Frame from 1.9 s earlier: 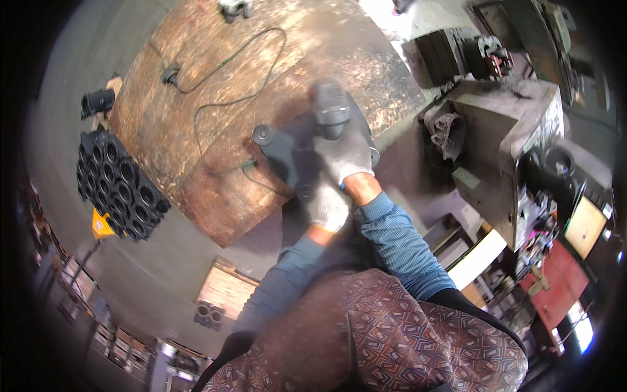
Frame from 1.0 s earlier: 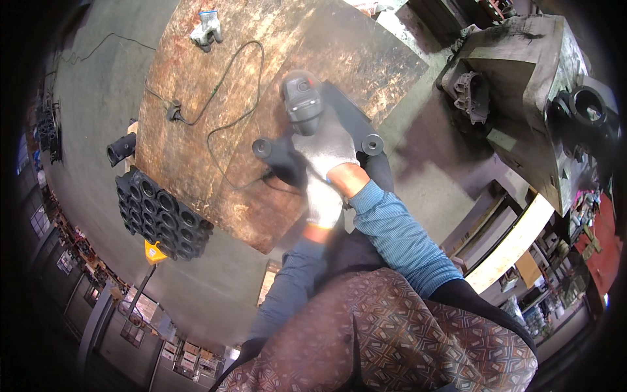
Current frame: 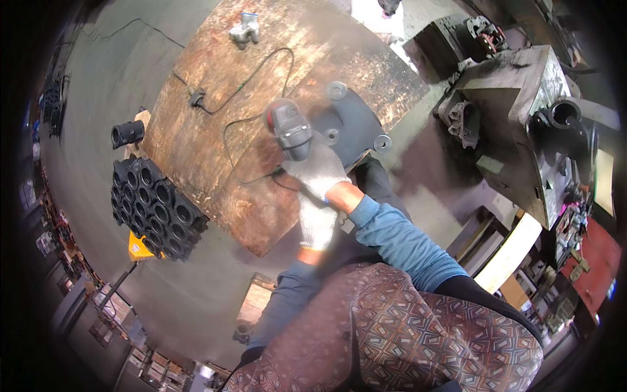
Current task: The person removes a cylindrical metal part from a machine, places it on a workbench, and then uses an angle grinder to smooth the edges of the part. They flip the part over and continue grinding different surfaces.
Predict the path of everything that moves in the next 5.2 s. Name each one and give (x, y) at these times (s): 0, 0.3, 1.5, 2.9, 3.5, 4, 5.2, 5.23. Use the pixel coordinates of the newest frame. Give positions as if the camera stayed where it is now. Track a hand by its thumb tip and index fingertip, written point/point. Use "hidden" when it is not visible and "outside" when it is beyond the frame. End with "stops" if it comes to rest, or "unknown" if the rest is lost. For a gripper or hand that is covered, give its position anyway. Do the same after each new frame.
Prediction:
corded angle grinder: (297, 147) (319, 145) (337, 119) (221, 202) stops
dark cylindrical metal casting: (338, 132) (338, 132) (338, 132) (338, 132) (332, 143) (330, 142) (345, 152) (344, 152)
left hand: (332, 203)/(322, 191) (347, 197)/(334, 185) (356, 174)/(344, 162) (244, 207)/(232, 216) (263, 164)/(279, 163) (267, 156)/(292, 153) (288, 197)/(267, 182) (288, 198)/(268, 182)
right hand: (291, 162)/(307, 137) (306, 157)/(328, 142) (324, 132)/(343, 121) (366, 197)/(371, 190) (394, 114)/(391, 115) (363, 94)/(370, 107) (397, 160)/(400, 139) (396, 160)/(400, 139)

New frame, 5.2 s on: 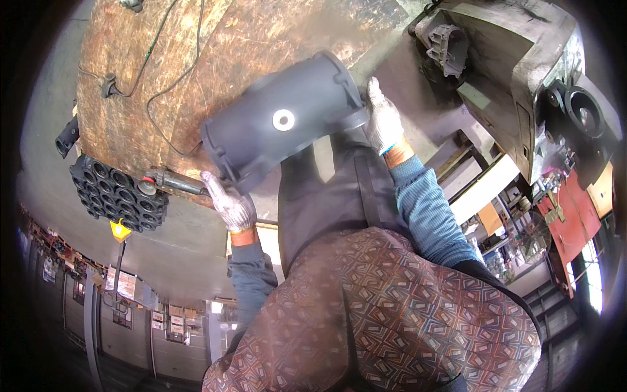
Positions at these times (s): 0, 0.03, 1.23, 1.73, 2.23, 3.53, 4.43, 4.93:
dark cylindrical metal casting: (284, 120) (284, 120) (246, 134) (236, 133) (235, 145) (231, 164) (237, 141) (250, 120)
left hand: (230, 178)/(202, 169) (230, 179)/(202, 170) (219, 193)/(205, 178) (209, 190)/(201, 175) (202, 166)/(205, 154) (251, 152)/(243, 141) (297, 158)/(279, 154) (294, 165)/(264, 142)
right hand: (359, 112)/(364, 83) (358, 112)/(363, 83) (317, 80)/(303, 93) (302, 66)/(290, 81) (355, 70)/(327, 77) (234, 151)/(244, 106) (240, 113)/(250, 99) (268, 79)/(268, 43)

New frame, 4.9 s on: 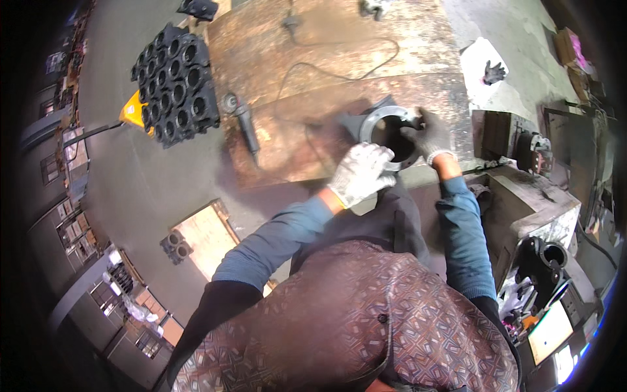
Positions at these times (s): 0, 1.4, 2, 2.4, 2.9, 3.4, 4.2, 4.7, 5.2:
corded angle grinder: (244, 122) (311, 179) (324, 184) (355, 203) (386, 182) (394, 167) (402, 145) (399, 137) (377, 139)
left hand: (387, 177)/(384, 152) (273, 238)/(281, 227) (285, 249)/(291, 238) (299, 256)/(316, 243) (355, 238)/(364, 203) (374, 227)/(380, 194) (378, 207)/(382, 179) (379, 202)/(380, 173) (371, 204)/(371, 174)
right hand: (410, 127)/(422, 113) (291, 218)/(290, 203) (317, 220)/(309, 209) (329, 228)/(336, 216) (366, 195)/(382, 197) (382, 179)/(397, 178) (386, 153)/(408, 151) (380, 150)/(406, 145) (360, 152)/(388, 153)

